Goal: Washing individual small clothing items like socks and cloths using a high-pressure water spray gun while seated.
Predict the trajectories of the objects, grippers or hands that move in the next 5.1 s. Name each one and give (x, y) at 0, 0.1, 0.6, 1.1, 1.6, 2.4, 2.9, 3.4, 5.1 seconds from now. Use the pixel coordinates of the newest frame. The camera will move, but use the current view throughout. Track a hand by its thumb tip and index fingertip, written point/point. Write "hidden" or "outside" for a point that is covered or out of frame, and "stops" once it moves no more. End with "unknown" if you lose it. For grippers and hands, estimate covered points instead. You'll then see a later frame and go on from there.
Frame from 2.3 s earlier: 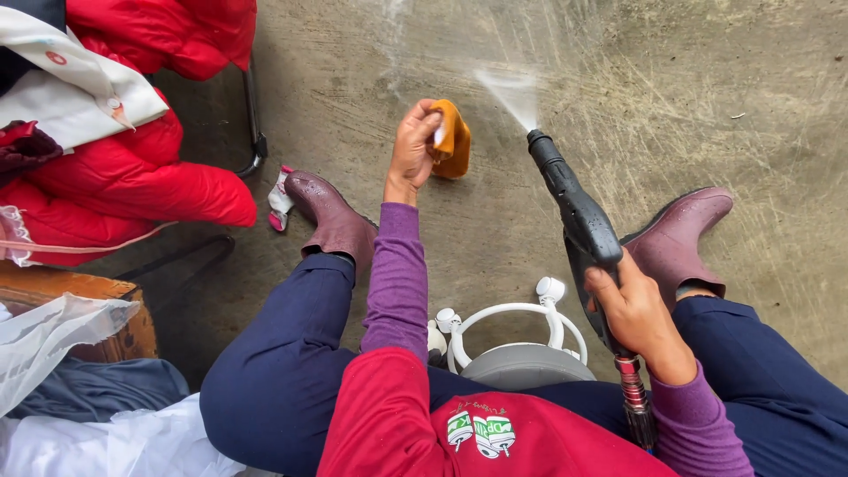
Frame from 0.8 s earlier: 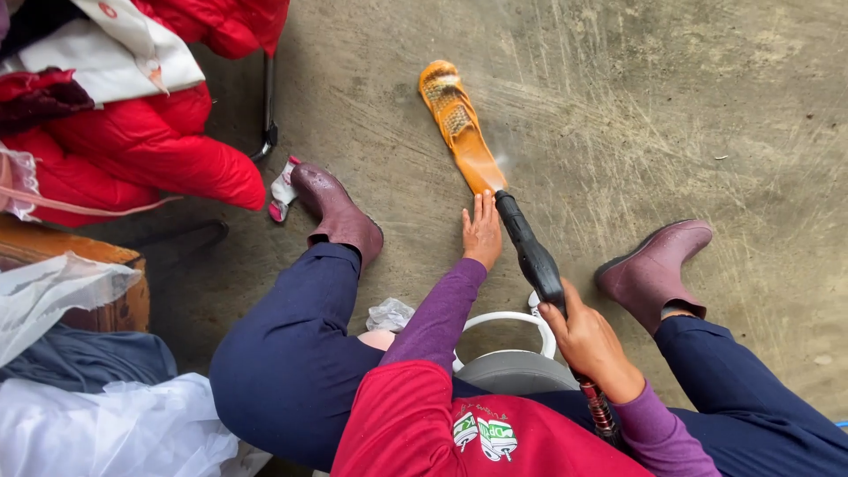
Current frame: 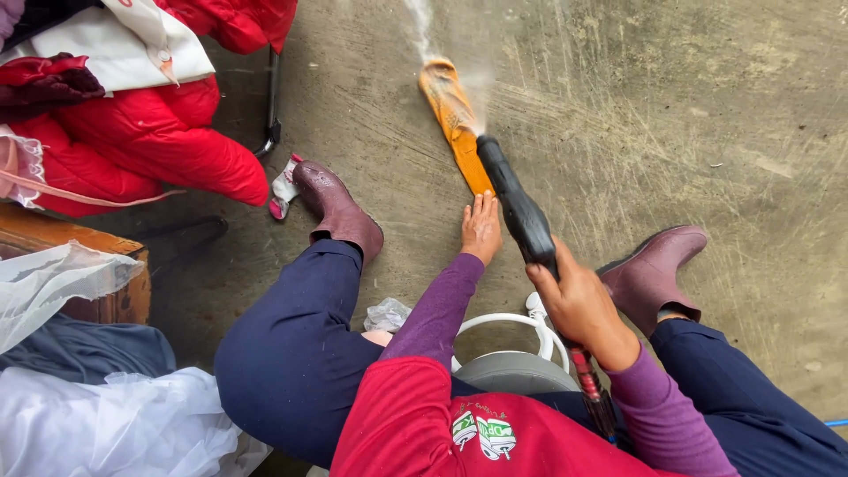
black high-pressure spray gun: (526, 223) (524, 239) (520, 233) (507, 210) (551, 236) (527, 246) (595, 247) (524, 274) (580, 266)
orange sock: (457, 126) (460, 127) (457, 127) (454, 127) (462, 128) (454, 130) (452, 125) (449, 166) (473, 207)
left hand: (490, 225)/(494, 200) (489, 222)/(495, 200) (495, 224)/(495, 200) (490, 225)/(496, 201) (491, 224)/(494, 199) (485, 197)/(476, 181) (469, 165)/(458, 168) (483, 201)/(475, 199) (475, 215)/(480, 217)
right hand: (532, 264)/(540, 236) (532, 276)/(540, 251) (529, 270)/(537, 246) (516, 250)/(528, 227) (556, 275)/(563, 250) (539, 291)/(543, 258) (593, 294)/(597, 297) (535, 313)/(541, 290) (584, 305)/(585, 293)

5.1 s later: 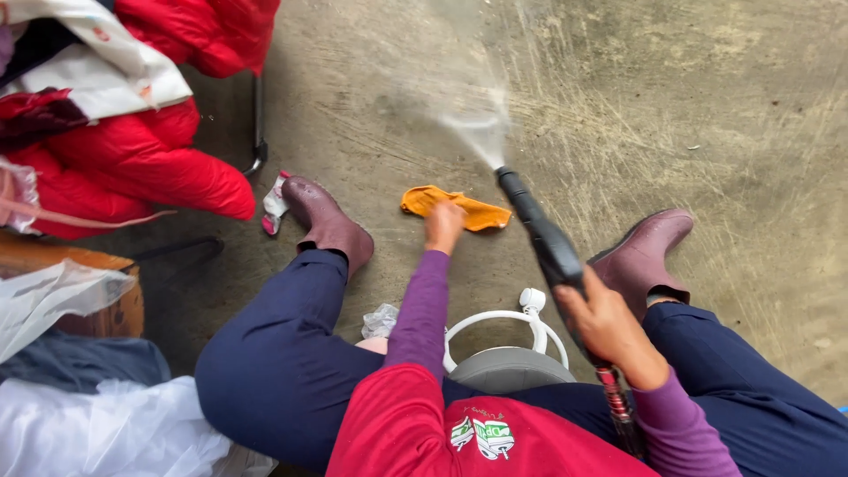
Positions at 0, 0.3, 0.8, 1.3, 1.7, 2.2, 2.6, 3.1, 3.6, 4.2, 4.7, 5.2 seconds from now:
black high-pressure spray gun: (555, 252) (574, 250) (563, 252) (527, 218) (482, 262) (531, 223) (507, 233) (599, 264) (610, 284) (619, 223) (641, 207) (674, 209)
orange sock: (457, 207) (473, 217) (468, 151) (454, 155) (435, 220) outside hidden hidden hidden hidden hidden hidden
white sock with pink trim: (274, 204) (274, 204) (274, 204) (274, 204) (274, 204) (274, 204) (274, 204) (274, 204) (274, 204) (288, 196) (440, 27) (490, 129)
crumpled clear plastic bag: (380, 321) (380, 321) (380, 321) (380, 321) (380, 321) (380, 321) (380, 321) (380, 321) (364, 294) (291, 279) stops
left hand: (460, 214)/(465, 216) (449, 218)/(444, 210) (478, 190)/(470, 183) (484, 204)/(472, 197) (484, 211)/(483, 207) outside (181, 194)/(183, 193) (383, 357)/(357, 345) (359, 313)/(362, 313) (298, 221)/(289, 220) (417, 82)/(427, 58) (480, 174)/(484, 163)
right hand: (560, 290)/(563, 278) (582, 287)/(581, 293) (571, 291)/(572, 287) (534, 254)/(539, 234) (494, 293)/(501, 272) (529, 263)/(535, 259) (516, 272)/(524, 271) (594, 279)/(598, 268) (601, 287)/(606, 278) (625, 271)/(634, 270) (644, 257)/(635, 245) (661, 258)/(659, 267)

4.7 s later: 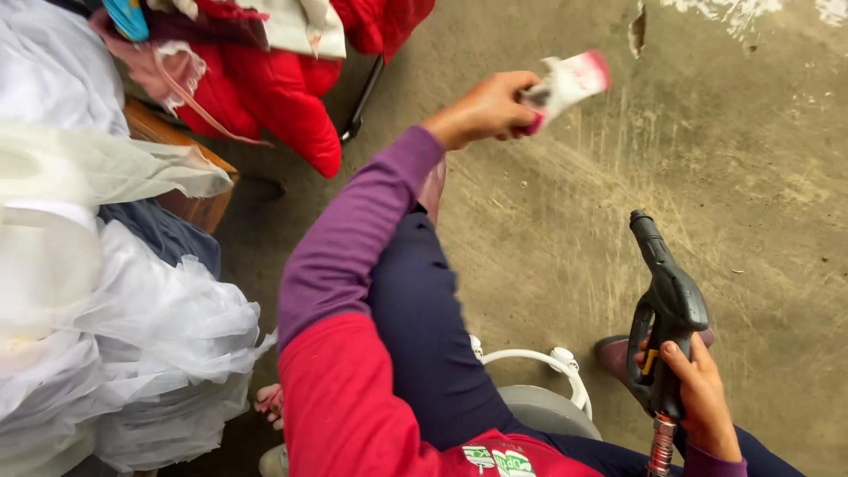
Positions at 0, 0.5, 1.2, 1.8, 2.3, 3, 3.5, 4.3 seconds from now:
black high-pressure spray gun: (676, 298) (705, 310) (570, 290) (565, 289) (565, 281) (572, 268) (563, 268) (581, 258)
white sock with pink trim: (567, 85) (553, 185) (544, 184) (539, 184) (542, 180) (535, 177) stops
left hand: (526, 120)/(542, 105) (527, 221)/(535, 213) (528, 250)/(534, 224) (527, 252)/(531, 230) (526, 250)/(530, 231) (527, 249)/(534, 226) (524, 250)/(527, 230) (525, 248)/(535, 223)
right hand: (664, 343)/(658, 331) (680, 349)/(675, 357) (565, 323)/(569, 313) (561, 318)/(566, 306) (561, 311)/(565, 299) (565, 304)/(572, 289) (559, 306)/(566, 288) (574, 295)/(576, 292)

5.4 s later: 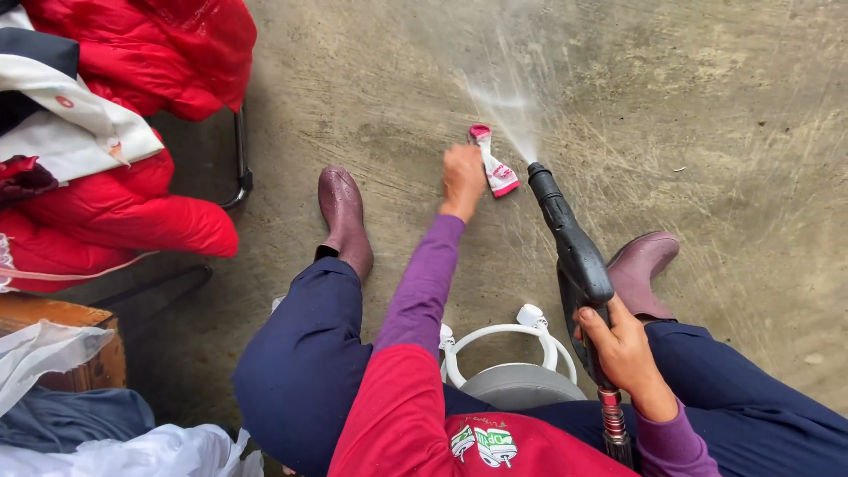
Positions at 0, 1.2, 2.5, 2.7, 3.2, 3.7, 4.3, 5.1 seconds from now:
black high-pressure spray gun: (582, 262) (571, 288) (530, 239) (539, 236) (557, 238) (545, 275) (552, 270) (566, 266)
white sock with pink trim: (493, 162) (489, 181) (482, 143) (481, 142) (482, 157) (447, 183) (456, 156) (451, 148)
left hand: (482, 160)/(482, 153) (497, 214)/(503, 197) (496, 216)/(498, 193) (496, 214)/(501, 190) (495, 179)/(496, 180) (462, 209)/(451, 202) (464, 190)/(463, 176) (459, 160)/(464, 159)
right hand: (587, 310)/(582, 316) (574, 315)/(574, 313) (534, 273)/(538, 272) (540, 278)/(545, 282) (557, 283)/(555, 290) (552, 315)/(551, 316) (555, 311)/(555, 315) (566, 309)/(565, 313)

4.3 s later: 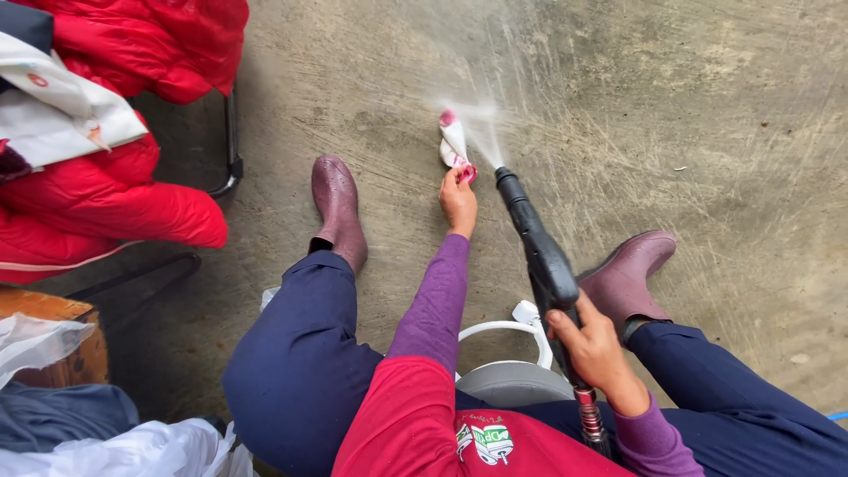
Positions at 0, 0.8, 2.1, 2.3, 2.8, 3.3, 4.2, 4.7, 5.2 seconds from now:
black high-pressure spray gun: (550, 266) (564, 262) (529, 250) (520, 251) (501, 223) (514, 239) (535, 267) (527, 262) (528, 261)
white sock with pink trim: (454, 144) (450, 136) (450, 134) (445, 138) (442, 135) (436, 165) (456, 165) stops
left hand: (461, 179)/(461, 166) (457, 149)/(462, 148) (471, 172)/(465, 169) (466, 174)/(460, 163) (457, 174)/(459, 168) (461, 173)/(462, 167) (461, 179)/(453, 166) (458, 178)/(441, 157) (457, 178)/(442, 157)
right hand: (552, 308)/(551, 312) (563, 306)/(562, 310) (532, 290)/(540, 299) (526, 290)/(535, 297) (509, 258)/(514, 264) (521, 275)/(528, 284) (541, 307)/(543, 307) (532, 300)/(538, 306) (531, 300)/(538, 307)

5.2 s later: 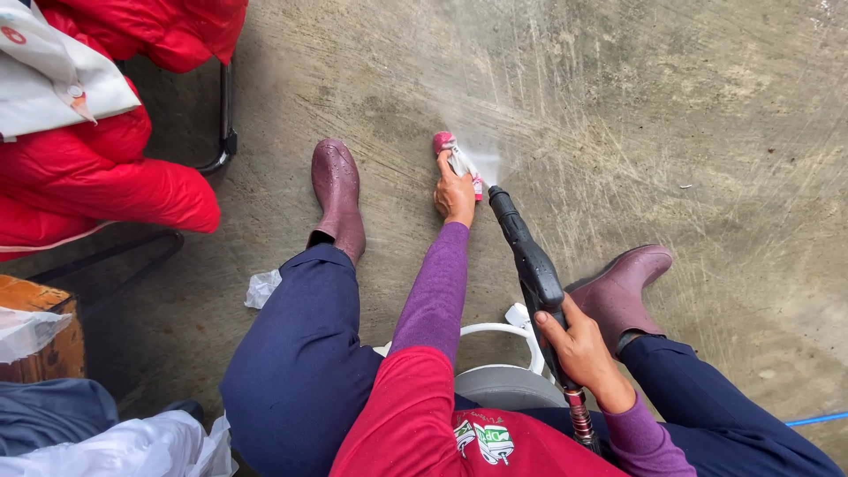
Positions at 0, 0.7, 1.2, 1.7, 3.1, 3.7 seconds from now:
black high-pressure spray gun: (537, 273) (559, 270) (538, 275) (535, 271) (528, 256) (567, 264)
white sock with pink trim: (458, 162) (476, 168) (473, 169) (473, 164) stops
left hand: (462, 175)/(448, 152) (472, 191)/(472, 162) (473, 189)/(477, 170) (472, 188)/(477, 170) (474, 189)/(478, 169) (479, 178)/(488, 168)
right hand: (538, 314)/(543, 320) (557, 316)/(559, 321) (540, 312)/(542, 310) (536, 311)/(539, 308) (528, 291)/(534, 298) (565, 308)/(565, 313)

